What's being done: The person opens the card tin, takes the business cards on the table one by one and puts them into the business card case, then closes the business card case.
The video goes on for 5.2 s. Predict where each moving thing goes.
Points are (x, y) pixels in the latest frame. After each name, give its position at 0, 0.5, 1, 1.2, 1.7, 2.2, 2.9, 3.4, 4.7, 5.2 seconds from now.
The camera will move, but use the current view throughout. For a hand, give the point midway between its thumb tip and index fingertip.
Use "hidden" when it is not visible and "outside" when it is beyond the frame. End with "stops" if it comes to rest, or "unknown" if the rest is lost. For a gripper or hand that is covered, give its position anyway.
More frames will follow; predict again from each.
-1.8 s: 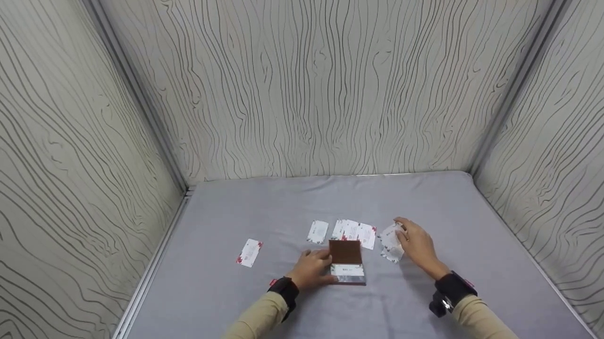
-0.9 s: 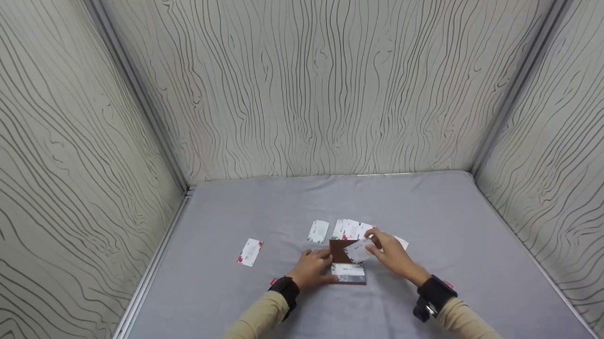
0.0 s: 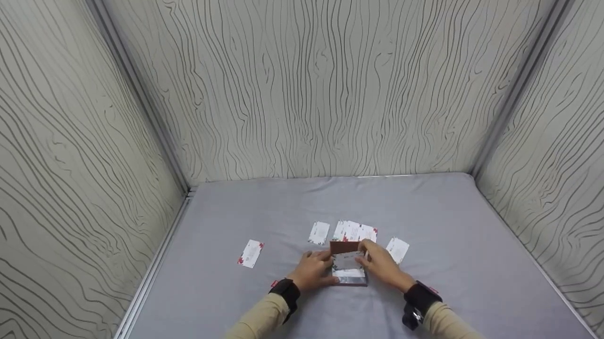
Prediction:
right hand: (364, 263) (362, 266) (363, 272) (363, 275) (363, 278) (363, 279) (364, 281) (371, 273) (403, 256) (405, 258)

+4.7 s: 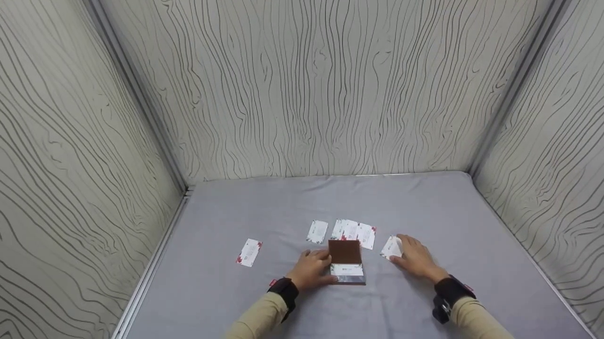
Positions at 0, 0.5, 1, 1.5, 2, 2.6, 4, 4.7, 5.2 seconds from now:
white business card with dark floral corners: (393, 248) (394, 249) (395, 249) (395, 247) (392, 248) (389, 248) (350, 257) (345, 260) (345, 262)
right hand: (402, 254) (403, 257) (405, 257) (404, 255) (404, 249) (396, 245) (364, 255) (361, 263) (360, 266)

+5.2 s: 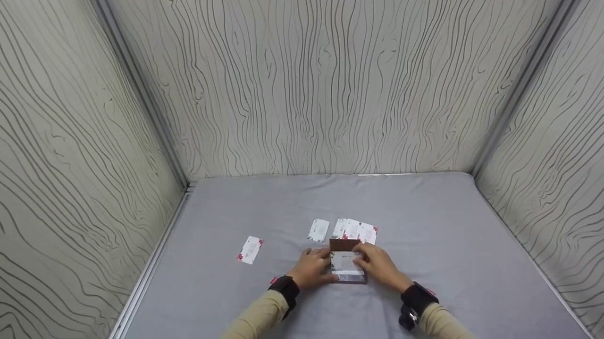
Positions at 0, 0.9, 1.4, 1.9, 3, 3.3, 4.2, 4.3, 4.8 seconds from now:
right hand: (361, 265) (361, 276) (362, 277) (363, 271) (374, 242) (375, 242) (384, 244) (384, 243) (385, 238)

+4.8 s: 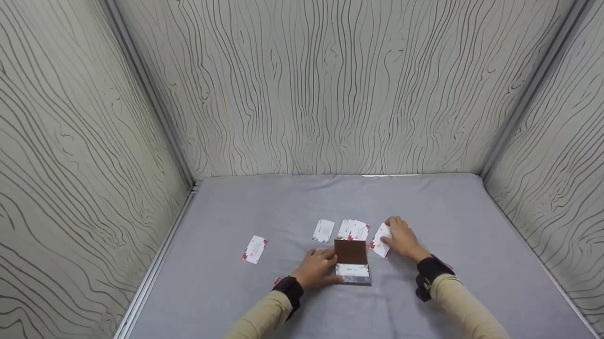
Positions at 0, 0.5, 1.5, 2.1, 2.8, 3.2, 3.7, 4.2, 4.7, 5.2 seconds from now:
white business card with red floral corners: (381, 240) (382, 242) (357, 256) (350, 260) (350, 269) stops
left hand: (347, 276) (347, 277) (347, 276) (347, 277) (347, 277) (347, 277) (347, 277) (346, 276) (324, 265) (276, 253)
right hand: (391, 239) (395, 237) (371, 255) (367, 263) (365, 273) (364, 277) (371, 278) stops

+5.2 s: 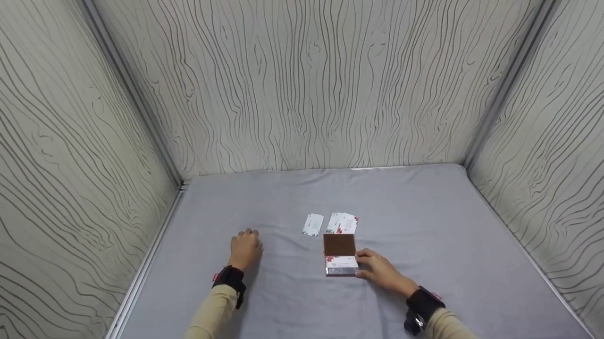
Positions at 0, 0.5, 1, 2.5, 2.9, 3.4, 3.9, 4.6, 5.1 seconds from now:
white business card with red floral corners: (245, 245) (246, 244) (245, 244) (281, 228) (303, 230) (326, 235) (337, 247) (340, 250) (341, 254)
left hand: (267, 248) (248, 260) (248, 260) (277, 234) (299, 234) (319, 239) (333, 249) (338, 251) (338, 254)

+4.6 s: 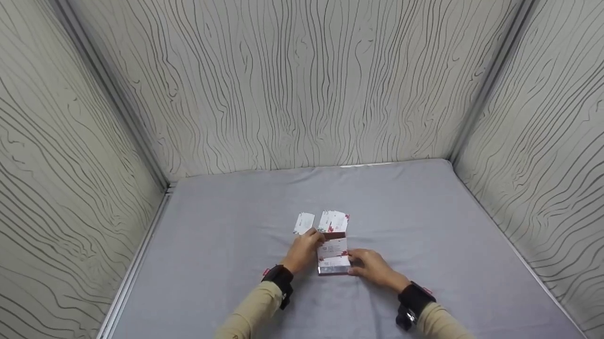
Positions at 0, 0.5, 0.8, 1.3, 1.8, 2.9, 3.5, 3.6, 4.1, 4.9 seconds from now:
white business card with red floral corners: (332, 249) (334, 252) (334, 256) stops
left hand: (330, 250) (331, 252) (330, 258) (331, 264) (330, 265) (307, 238) (307, 240) (307, 241) (307, 241) (309, 235)

